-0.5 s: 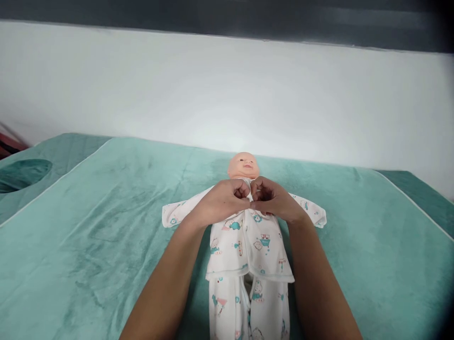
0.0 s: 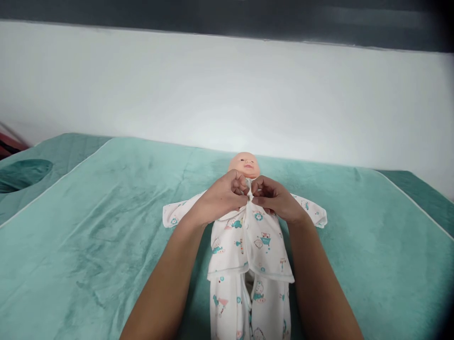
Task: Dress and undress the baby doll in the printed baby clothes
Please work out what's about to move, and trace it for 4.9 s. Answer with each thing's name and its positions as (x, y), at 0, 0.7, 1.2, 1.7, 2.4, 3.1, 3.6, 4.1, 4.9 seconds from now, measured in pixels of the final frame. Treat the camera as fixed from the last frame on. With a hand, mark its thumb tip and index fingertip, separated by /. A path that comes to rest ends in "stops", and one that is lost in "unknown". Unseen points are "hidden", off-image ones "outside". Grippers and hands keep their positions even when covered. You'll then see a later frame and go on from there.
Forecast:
left hand: (249, 202)/(246, 189) (251, 201)/(250, 195) (249, 201)/(251, 194) (249, 200)/(250, 193) (239, 234)/(241, 232) (252, 238)/(252, 233) (252, 237)/(249, 233) (255, 234)/(253, 228) (258, 235)/(253, 235)
right hand: (252, 200)/(255, 195) (253, 200)/(255, 195) (251, 199)/(255, 195) (253, 200)/(254, 194) (240, 225)/(261, 234) (255, 235)/(262, 239) (258, 237)/(262, 242) (258, 228)/(260, 236) (255, 245)/(263, 231)

